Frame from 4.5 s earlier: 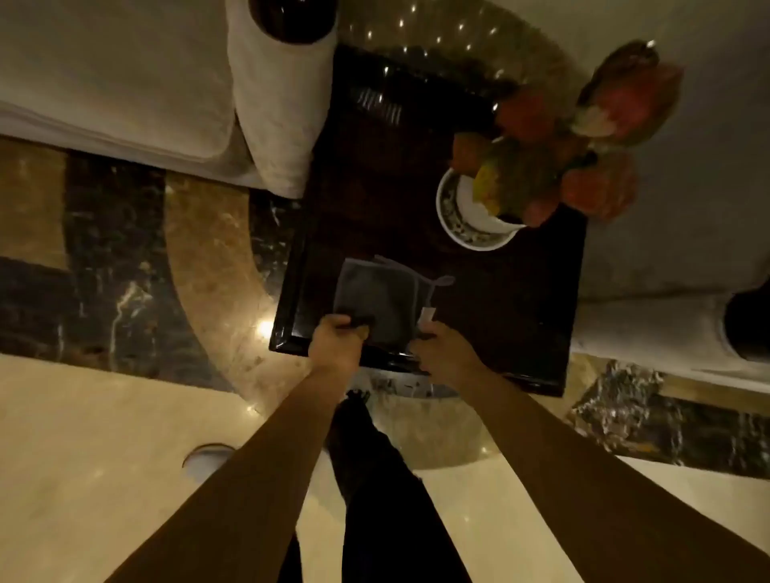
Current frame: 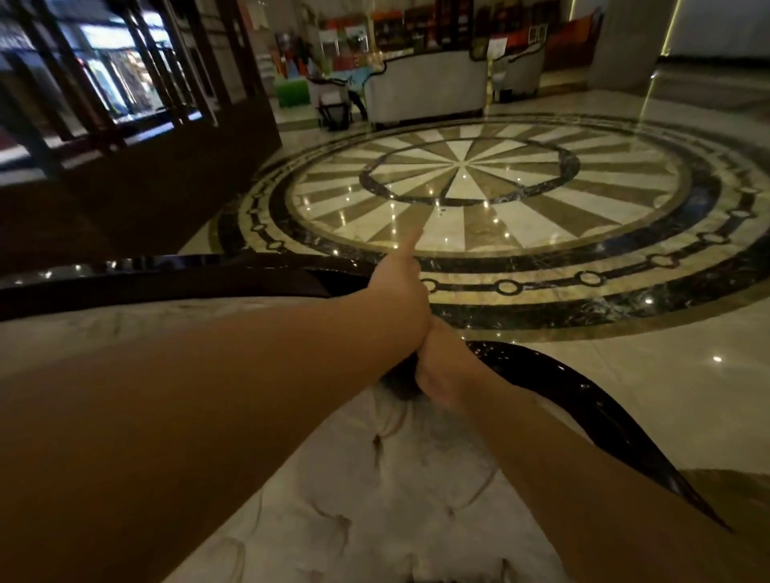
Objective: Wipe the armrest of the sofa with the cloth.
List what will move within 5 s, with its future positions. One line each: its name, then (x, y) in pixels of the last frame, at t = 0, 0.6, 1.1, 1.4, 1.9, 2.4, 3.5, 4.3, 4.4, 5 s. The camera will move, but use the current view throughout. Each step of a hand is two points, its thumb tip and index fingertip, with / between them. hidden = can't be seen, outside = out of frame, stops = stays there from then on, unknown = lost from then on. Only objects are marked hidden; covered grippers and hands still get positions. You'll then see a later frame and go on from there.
dark gray cloth: hidden (249, 268) (258, 267) (257, 273) (130, 276) outside outside outside outside hidden

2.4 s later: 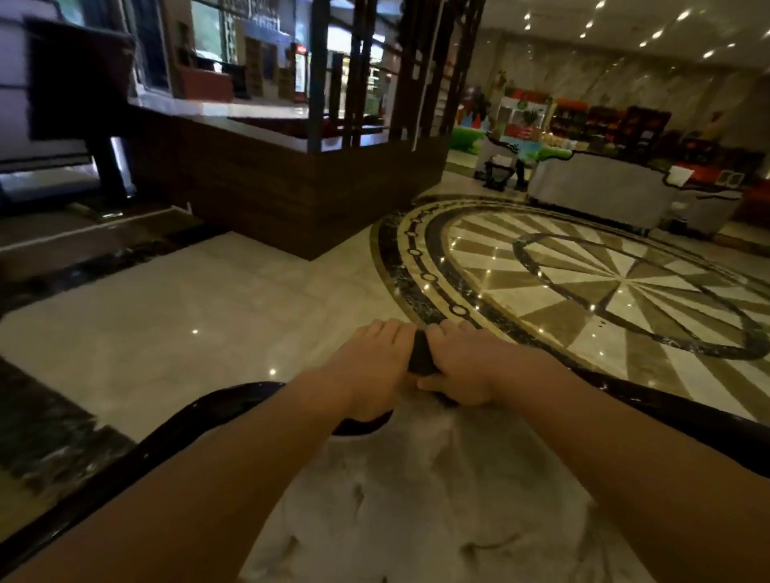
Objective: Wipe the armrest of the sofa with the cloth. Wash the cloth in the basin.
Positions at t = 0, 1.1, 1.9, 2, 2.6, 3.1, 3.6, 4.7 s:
dark gray cloth: (422, 356) (159, 449) outside outside hidden hidden hidden hidden
left hand: (412, 375)/(420, 330) (160, 469)/(149, 431) outside outside unknown
right hand: (415, 383)/(420, 335) (141, 481)/(151, 417) outside outside unknown

